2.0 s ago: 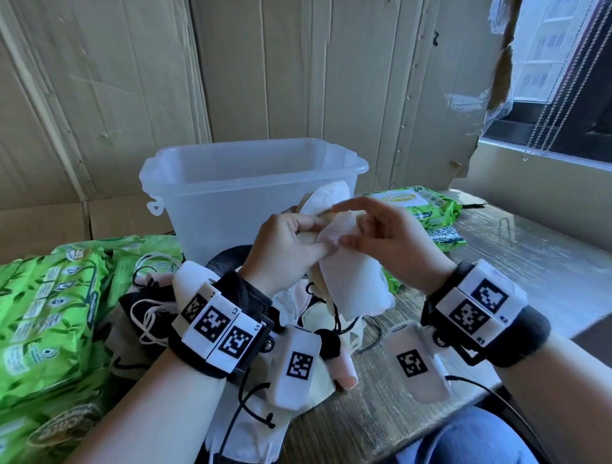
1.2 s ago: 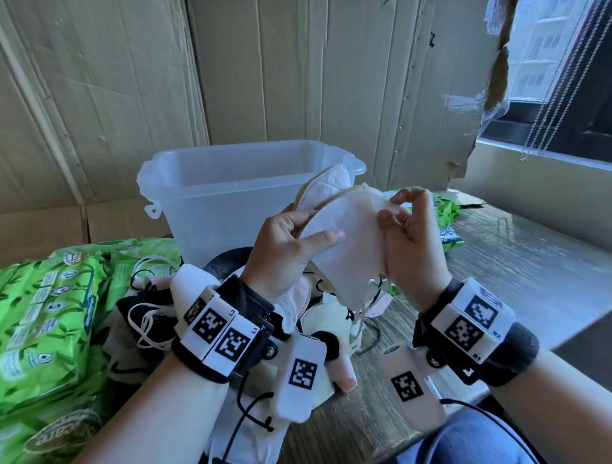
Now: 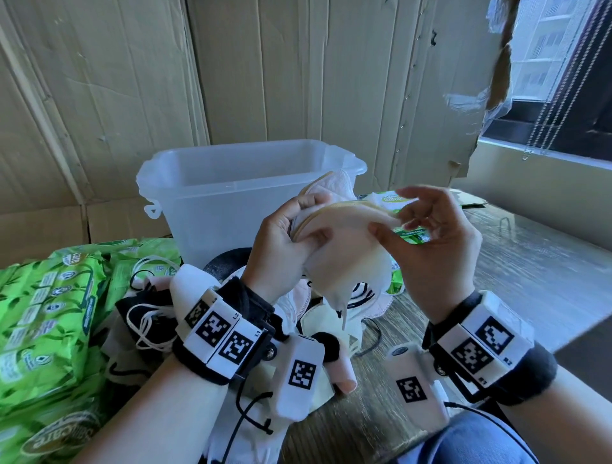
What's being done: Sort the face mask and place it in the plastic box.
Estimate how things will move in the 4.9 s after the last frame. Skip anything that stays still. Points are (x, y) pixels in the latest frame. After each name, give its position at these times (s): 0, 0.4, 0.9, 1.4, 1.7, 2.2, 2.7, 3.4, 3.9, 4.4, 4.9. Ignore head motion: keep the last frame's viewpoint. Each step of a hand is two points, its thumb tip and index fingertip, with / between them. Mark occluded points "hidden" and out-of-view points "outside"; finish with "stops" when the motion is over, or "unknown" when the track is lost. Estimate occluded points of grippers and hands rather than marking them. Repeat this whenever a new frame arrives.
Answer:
stack of folded face masks: (337, 225) (343, 225) (343, 251) (324, 250) (329, 259) (333, 270) (327, 237) (342, 247) (334, 249) (343, 258) (345, 256)
white folded face mask: (346, 254) (352, 263) (348, 251) (357, 200) (335, 216) (350, 230) (412, 215) (350, 247) (334, 246) (346, 260) (347, 258)
left hand: (332, 230)/(332, 201) (349, 239)/(347, 223) (336, 227)/(334, 234) (301, 225)/(306, 191) (296, 185)/(326, 213) (342, 225)/(336, 233) (303, 184)/(330, 205) (336, 237)/(338, 220) (339, 231)/(338, 236) (348, 242)/(347, 242) (342, 248)/(348, 205)
right hand: (372, 224)/(393, 195) (354, 240)/(368, 230) (371, 246)/(369, 236) (388, 211)/(411, 194) (384, 229)/(374, 216) (348, 240)/(368, 227) (390, 198)/(405, 205) (361, 222)/(389, 219) (363, 211)/(344, 219) (360, 221)/(376, 220) (355, 223)/(374, 211)

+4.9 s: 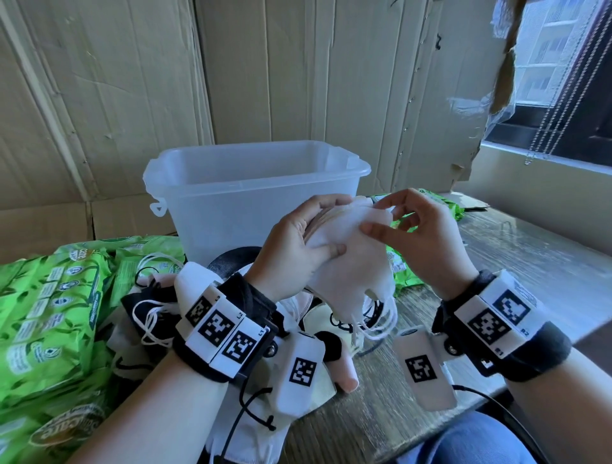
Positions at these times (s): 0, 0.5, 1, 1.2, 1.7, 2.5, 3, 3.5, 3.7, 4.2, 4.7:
stack of folded face masks: (349, 256) (351, 257) (343, 239) (341, 224) (346, 220) (289, 200) (275, 190) (275, 188) (272, 187) (264, 184) (274, 190)
white mask with white loops: hidden hidden hidden hidden (341, 282) (341, 282) (341, 262) (347, 331) (347, 330) (335, 295) (375, 255)
beige mask with black loops: hidden hidden hidden hidden hidden hidden hidden (317, 273) (315, 274) (308, 262) (364, 206)
left hand: (346, 248)/(353, 205) (344, 245)/(358, 221) (313, 212)/(296, 173) (317, 202)/(281, 196) (332, 236)/(329, 207) (284, 203)/(286, 186) (270, 192)/(270, 176) (270, 190)/(270, 176) (267, 188)/(267, 175) (259, 186)/(259, 173) (266, 191)/(271, 176)
right hand: (359, 224)/(378, 212) (359, 234)/(381, 205) (352, 245)/(352, 226) (347, 234)/(352, 207) (374, 222)/(383, 188) (372, 284)/(334, 261) (332, 257)/(341, 262) (336, 330)/(324, 305) (338, 323)/(326, 289) (323, 278)/(322, 270) (379, 225)/(386, 218)

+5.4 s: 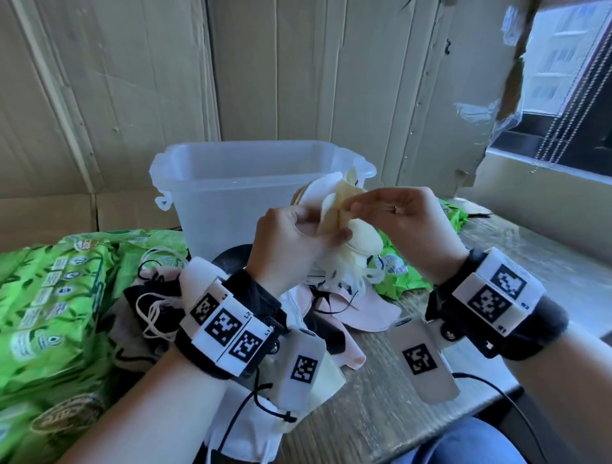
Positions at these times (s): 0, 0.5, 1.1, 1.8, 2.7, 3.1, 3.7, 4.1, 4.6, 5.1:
stack of folded face masks: (316, 196) (314, 196) (314, 181) (312, 174) (325, 180) (321, 185) (326, 177) (319, 213) (333, 200) (320, 215)
white mask with white loops: (359, 244) (324, 205) hidden hidden hidden hidden hidden hidden hidden hidden
beige mask with black loops: (342, 206) (371, 217) (368, 248) (346, 238) (348, 232) (343, 220) (364, 217) (380, 237) (367, 246) (358, 243)
left hand: (365, 229)/(346, 218) (323, 222)/(321, 171) (318, 203)/(328, 195) (299, 179)/(336, 191) (336, 224)/(338, 189) (325, 213)/(313, 165) (341, 225)/(336, 197) (318, 186)/(341, 201) (344, 229)/(349, 218) (339, 219)/(341, 191)
right hand: (347, 207)/(342, 208) (401, 201)/(403, 159) (383, 237)/(336, 221) (375, 221)/(350, 210) (367, 223)/(384, 196) (372, 208)/(390, 210) (371, 208)/(374, 196) (390, 233)/(386, 176) (365, 228)/(360, 211) (384, 198)/(398, 174)

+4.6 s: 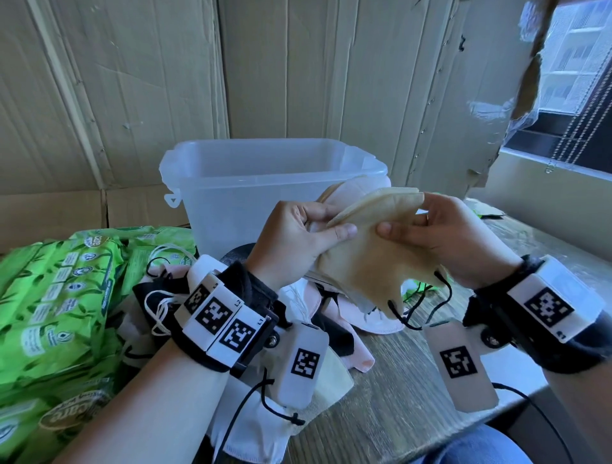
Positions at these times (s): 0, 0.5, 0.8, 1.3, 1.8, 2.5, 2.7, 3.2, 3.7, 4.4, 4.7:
stack of folded face masks: (344, 199) (330, 215) (331, 212) (339, 201) (342, 202) (354, 198) (351, 189) (339, 197) (363, 234) (366, 228) (363, 245)
beige mask with black loops: (378, 247) (368, 244) (369, 245) (369, 244) (371, 248) (366, 253) (372, 254) (375, 241) (366, 236) (368, 226) (363, 245)
left hand: (354, 229)/(360, 217) (350, 219)/(353, 190) (356, 220)/(350, 192) (354, 223)/(354, 192) (360, 232)/(361, 206) (355, 229)/(362, 201) (360, 225)/(362, 204) (360, 217)/(353, 194) (357, 219)/(365, 191) (344, 212)/(300, 149) (345, 252)/(373, 234)
right hand: (376, 229)/(372, 210) (396, 198)/(412, 173) (386, 208)/(397, 185) (395, 197)/(404, 186) (384, 200)/(405, 171) (371, 232)/(372, 235) (379, 229)/(392, 194) (389, 201)/(407, 203) (355, 209)/(379, 184) (371, 218)/(365, 204) (357, 260)/(361, 220)

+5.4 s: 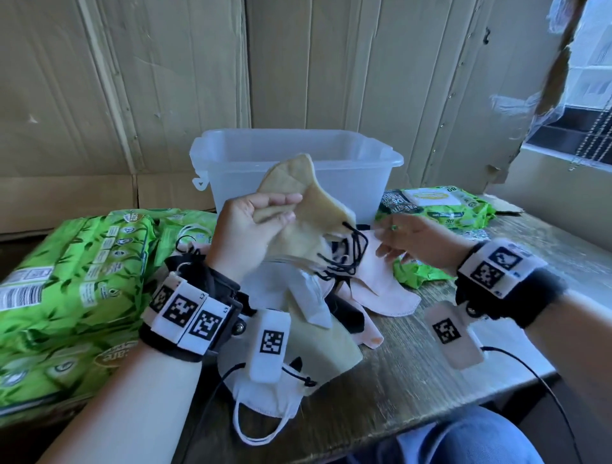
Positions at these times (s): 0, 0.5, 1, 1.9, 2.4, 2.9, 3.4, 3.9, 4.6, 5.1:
stack of folded face masks: (306, 212) (276, 199) (266, 196) (265, 199) (279, 227) (306, 235) (318, 238) (305, 234) (324, 241) (301, 247)
white mask with stitched edge: hidden (300, 274) (316, 263) (351, 230) (305, 217) (308, 253) (315, 270) (303, 248) (331, 254) (302, 225)
left hand: (295, 213)/(301, 198) (263, 200)/(269, 179) (254, 196)/(260, 177) (251, 196)/(260, 180) (280, 187)/(285, 222) (305, 223)/(313, 227) (319, 210)/(323, 240) (301, 206)/(311, 235) (324, 245)/(330, 242) (277, 220)/(303, 194)
right hand: (371, 236)/(368, 231) (302, 275)/(309, 254) (328, 245)/(334, 245) (364, 201)/(375, 213) (294, 213)/(300, 227) (311, 224)/(329, 181) (314, 247)/(332, 228) (295, 244)/(290, 255) (327, 214)/(340, 220) (333, 224)/(351, 185)

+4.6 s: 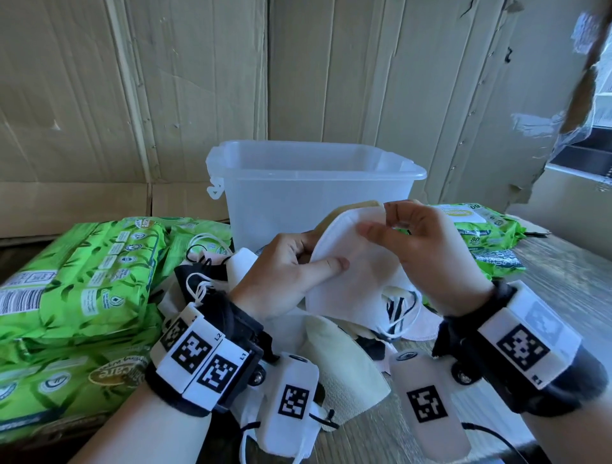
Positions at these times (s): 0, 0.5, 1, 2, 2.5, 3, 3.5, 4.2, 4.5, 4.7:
stack of folded face masks: (344, 254) (319, 260) (284, 218) (310, 280) hidden hidden hidden hidden hidden hidden
white mask with stitched edge: (352, 268) (320, 236) (284, 213) hidden hidden hidden hidden hidden hidden hidden
white curved face mask: hidden hidden (341, 306) (319, 190) (332, 200) (359, 182) (333, 247) (333, 246) (345, 247) (347, 251)
pink face mask: (389, 358) (389, 358) (396, 341) (358, 297) (351, 293) (344, 280) (324, 268) (340, 295) (345, 305) (342, 303)
black face mask: (367, 340) (367, 340) (367, 326) (292, 210) (306, 210) (321, 199) (313, 187) (313, 187) (322, 180) (322, 178)
left hand: (343, 258)/(352, 256) (293, 230)/(323, 202) (261, 216)/(279, 195) (343, 226)/(342, 233) (331, 257)/(334, 236) (323, 252)/(321, 216) (317, 231)/(280, 223) (297, 222)/(325, 220) (329, 251)/(331, 219) (330, 253)/(331, 213)
right hand: (349, 225)/(361, 232) (353, 237)/(372, 196) (363, 339)/(337, 297) (321, 232)/(312, 232) (301, 245)/(324, 221) (368, 184)/(368, 197) (331, 257)/(344, 261) (337, 239)/(319, 250) (336, 248)/(354, 202) (352, 230)/(371, 225)

